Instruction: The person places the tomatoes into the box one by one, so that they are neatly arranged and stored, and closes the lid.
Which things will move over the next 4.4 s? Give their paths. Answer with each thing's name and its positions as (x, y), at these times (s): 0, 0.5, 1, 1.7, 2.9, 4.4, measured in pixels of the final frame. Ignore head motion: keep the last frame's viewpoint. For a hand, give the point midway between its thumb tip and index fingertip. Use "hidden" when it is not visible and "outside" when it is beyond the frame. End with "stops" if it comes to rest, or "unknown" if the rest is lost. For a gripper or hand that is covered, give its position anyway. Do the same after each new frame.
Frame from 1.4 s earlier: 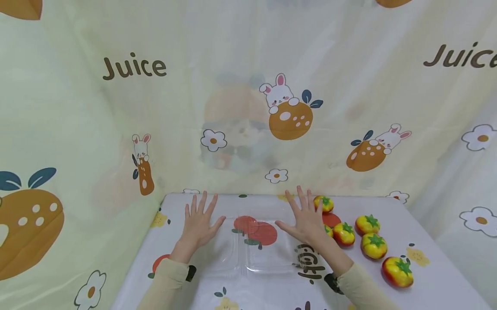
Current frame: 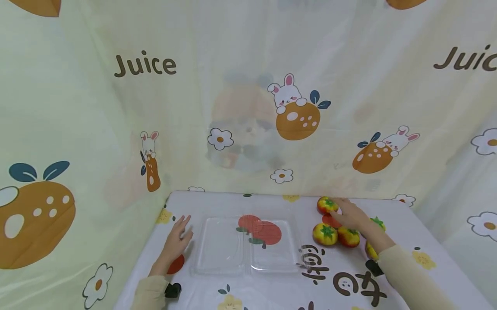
yellow-red tomato: (349, 237) (349, 237) (349, 237) (349, 234) (344, 227) (281, 206)
left hand: (202, 222) (201, 228) (203, 229) (210, 228) (210, 232) (212, 224)
right hand: (334, 205) (343, 210) (346, 217) (352, 223) (351, 218) (289, 198)

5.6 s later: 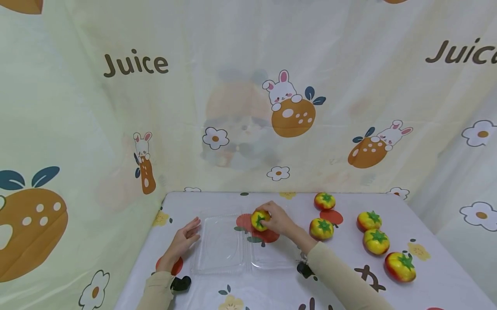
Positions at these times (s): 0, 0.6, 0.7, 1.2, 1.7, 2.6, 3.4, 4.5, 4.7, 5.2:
yellow-red tomato: (322, 229) (322, 229) (322, 229) (322, 229) (322, 229) (322, 229) (321, 229) (313, 212) (303, 208) (269, 223)
right hand: (265, 215) (267, 213) (267, 213) (266, 214) (268, 212) (299, 202) (331, 220) (321, 203) (312, 200) (277, 214)

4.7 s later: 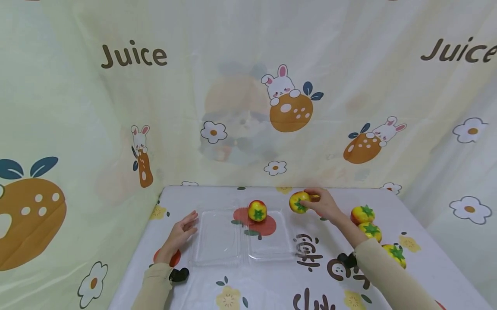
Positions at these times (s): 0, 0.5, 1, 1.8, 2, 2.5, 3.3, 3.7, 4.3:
yellow-red tomato: (300, 202) (266, 217) (260, 225) stops
right hand: (308, 195) (274, 208) (266, 217) (265, 219) (266, 218) (269, 218) (292, 191) (316, 185) (330, 191)

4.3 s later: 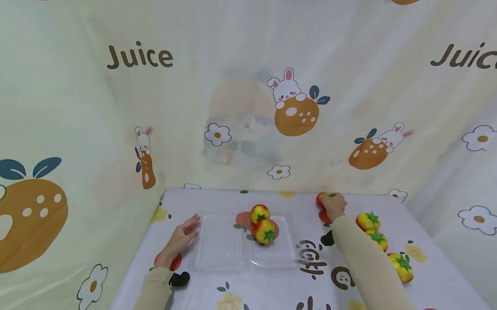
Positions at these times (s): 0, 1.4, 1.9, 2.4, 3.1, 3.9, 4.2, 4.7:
yellow-red tomato: (260, 214) (260, 214) (260, 214) (260, 214) (260, 214) (260, 214) (260, 214) (270, 214)
yellow-red tomato: (324, 201) (316, 201) (295, 200) (277, 219) (269, 233) (267, 246) (266, 248) (271, 248)
right hand: (334, 196) (327, 194) (305, 191) (284, 211) (278, 226) (275, 243) (275, 243) (281, 235)

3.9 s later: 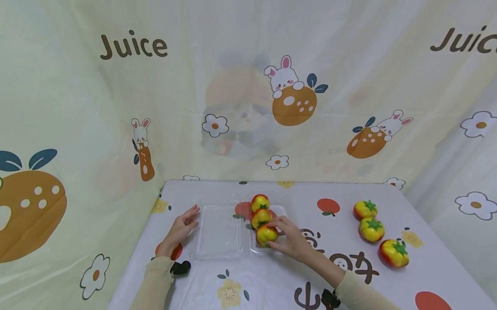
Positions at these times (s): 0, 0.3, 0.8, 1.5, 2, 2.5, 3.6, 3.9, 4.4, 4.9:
yellow-red tomato: (260, 204) (260, 204) (269, 205) (274, 207) stops
yellow-red tomato: (262, 219) (262, 219) (271, 220) stops
yellow-red tomato: (266, 236) (265, 237) (270, 237) (280, 239) stops
yellow-red tomato: (365, 211) (365, 211) (365, 211) (365, 211) (365, 211) (365, 211) (356, 209) (354, 209) (324, 187) (276, 185)
right hand: (273, 233) (273, 233) (280, 225) (288, 222) (318, 200) (385, 197) unknown

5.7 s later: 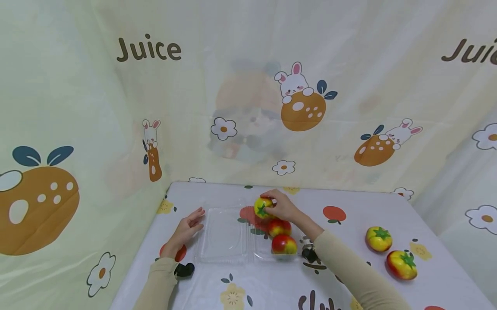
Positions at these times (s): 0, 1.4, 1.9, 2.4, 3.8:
yellow-red tomato: (378, 239) (378, 239) (379, 239) (380, 239) (323, 205)
right hand: (270, 201) (275, 201) (330, 197) (385, 225) (328, 198)

